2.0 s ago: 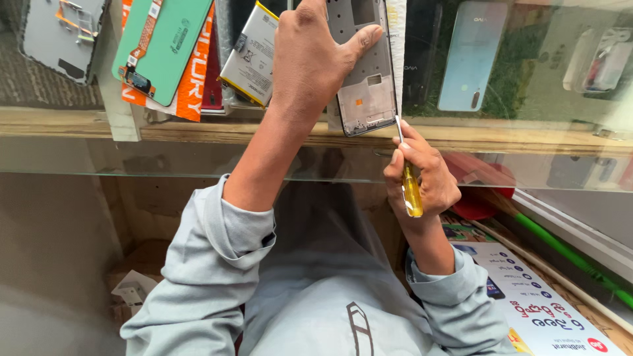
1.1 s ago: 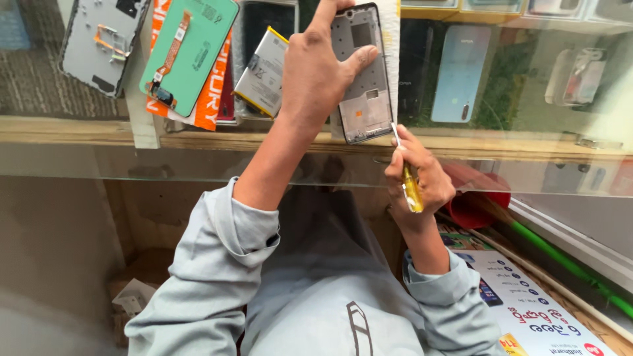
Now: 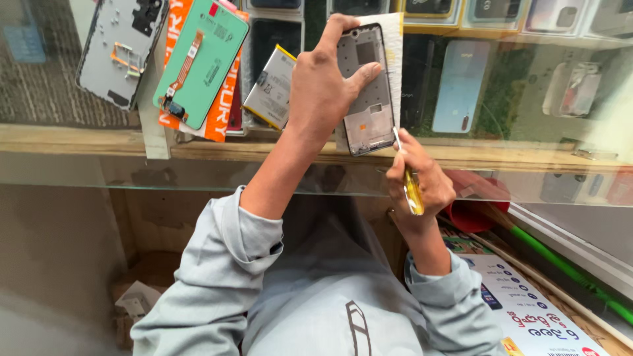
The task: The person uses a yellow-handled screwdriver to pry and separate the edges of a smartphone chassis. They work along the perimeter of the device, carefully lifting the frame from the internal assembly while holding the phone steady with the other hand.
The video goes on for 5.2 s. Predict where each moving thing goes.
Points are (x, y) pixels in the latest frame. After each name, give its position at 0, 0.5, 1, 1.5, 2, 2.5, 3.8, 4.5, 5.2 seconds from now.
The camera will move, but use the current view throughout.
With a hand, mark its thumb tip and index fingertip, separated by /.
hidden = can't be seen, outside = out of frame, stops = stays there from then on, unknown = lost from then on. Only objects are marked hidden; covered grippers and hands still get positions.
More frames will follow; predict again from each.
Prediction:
yellow-handled screwdriver: (408, 176) (405, 166) (405, 152) (406, 154) (400, 128) (403, 144) (399, 128) (398, 105) (399, 102)
right hand: (397, 145)/(401, 142) (397, 142)/(403, 136) (394, 135)/(401, 128) (386, 131)/(396, 126) (390, 115)/(396, 111) (390, 114)/(396, 111) (388, 98)/(393, 94) (389, 92)/(395, 86) (389, 79)/(393, 77)

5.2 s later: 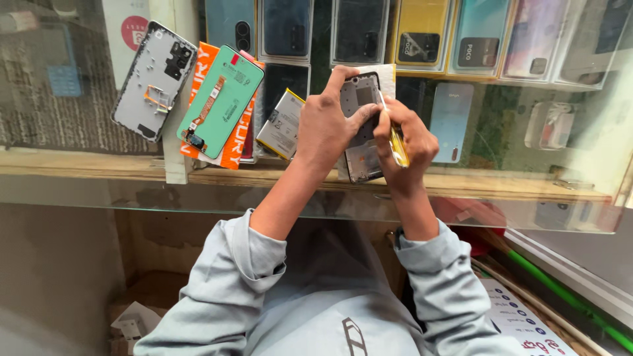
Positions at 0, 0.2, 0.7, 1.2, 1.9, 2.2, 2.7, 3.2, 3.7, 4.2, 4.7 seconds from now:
gray smartphone chassis frame: (363, 127) (364, 126) (364, 129) (361, 130) (364, 129) (363, 130) (363, 131) (364, 131) (364, 131) (368, 128) (384, 183)
yellow-handled screwdriver: (394, 133) (393, 128) (394, 131) (391, 127) (392, 118) (392, 122) (392, 119) (399, 132) (395, 126) (422, 118) (510, 173)
left hand: (378, 106)/(353, 74) (377, 106)/(355, 72) (375, 107)/(355, 75) (376, 107)/(357, 73) (375, 107)/(356, 76) (375, 107)/(357, 74) (374, 109)/(355, 76) (377, 107)/(357, 75) (377, 108)/(357, 77) (377, 107)/(344, 61) (387, 130)/(398, 113)
right hand: (384, 114)/(388, 112) (384, 110)/(389, 106) (383, 103)/(386, 100) (381, 104)/(385, 98) (380, 104)/(386, 98) (380, 104)/(386, 99) (379, 105)/(386, 101) (388, 104)/(389, 105) (380, 104)/(386, 100) (411, 93)/(411, 89) (482, 157)/(492, 136)

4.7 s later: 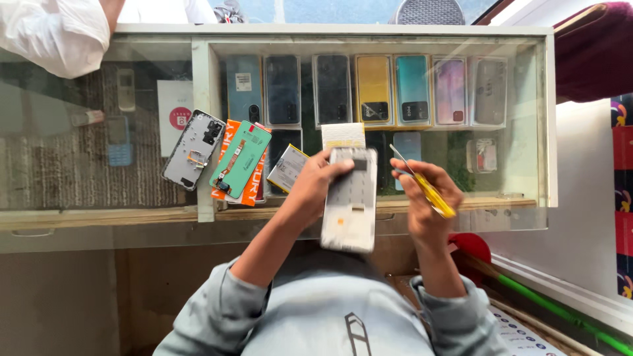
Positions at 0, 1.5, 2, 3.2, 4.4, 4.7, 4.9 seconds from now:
gray smartphone chassis frame: (350, 200) (354, 291) (343, 287) (343, 290) stops
yellow-handled screwdriver: (423, 185) (428, 261) (420, 261) (431, 257) (441, 259) (437, 245) (443, 258)
left hand: (350, 162)/(358, 154) (343, 246)/(361, 214) (337, 239)/(357, 212) (338, 245)/(362, 224) (346, 247)/(366, 230) stops
right hand: (407, 176)/(410, 163) (393, 234)/(406, 233) (384, 228)/(400, 232) (397, 233)/(407, 235) (405, 234)/(411, 239) (399, 228)/(404, 230) (402, 233)/(409, 236)

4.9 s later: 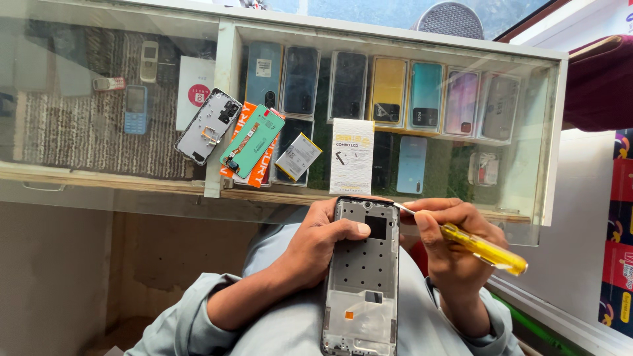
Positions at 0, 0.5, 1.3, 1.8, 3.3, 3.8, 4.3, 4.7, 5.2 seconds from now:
yellow-handled screwdriver: (460, 237) (454, 235) (462, 235) (454, 231) (433, 228) (442, 233) (447, 241) (447, 241) (442, 247)
right hand: (420, 214)/(426, 218) (418, 214)/(423, 219) (420, 210)/(422, 216) (417, 212)/(422, 216) (393, 212)/(399, 217) (404, 210)/(407, 215) (408, 212)/(413, 221) (406, 212)/(412, 221) (400, 214)/(407, 219)

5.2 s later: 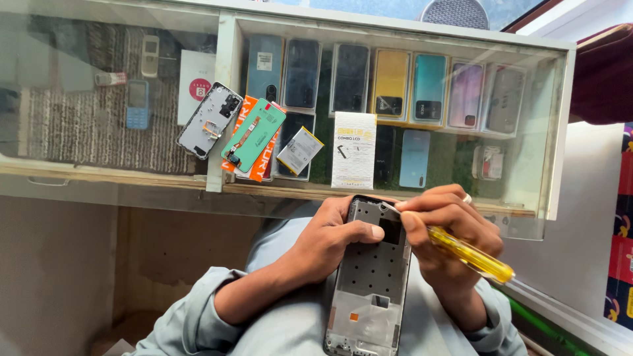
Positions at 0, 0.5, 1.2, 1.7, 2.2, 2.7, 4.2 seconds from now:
right hand: (405, 210)/(412, 215) (420, 215)/(426, 217) (397, 217)/(415, 214) (399, 220)/(409, 213) (394, 221)/(406, 216) (403, 220)/(415, 217) (403, 222)/(410, 213)

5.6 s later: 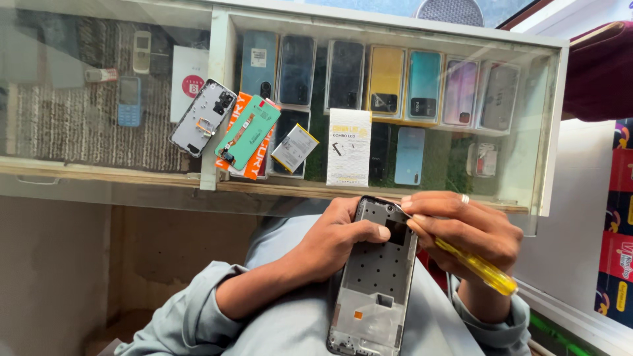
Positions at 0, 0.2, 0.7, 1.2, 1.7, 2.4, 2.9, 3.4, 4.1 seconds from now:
yellow-handled screwdriver: (455, 251) (442, 247) (449, 248) (446, 239) (528, 223) (394, 185) (409, 170) (390, 186) (390, 191)
left hand: (384, 231)/(390, 226) (385, 232)/(392, 226) (385, 233)/(390, 229) (386, 232)/(392, 227) (381, 232)/(404, 224) (372, 231)/(396, 229) (372, 229)/(396, 221) (377, 230)/(394, 228) (379, 235)/(396, 227)
right hand: (405, 218)/(412, 214) (396, 220)/(405, 215) (402, 222)/(409, 214) (402, 215)/(409, 209) (492, 188)/(475, 182) (378, 205)/(384, 209) (402, 186)/(395, 187) (375, 202)/(384, 206) (386, 212)/(385, 211)

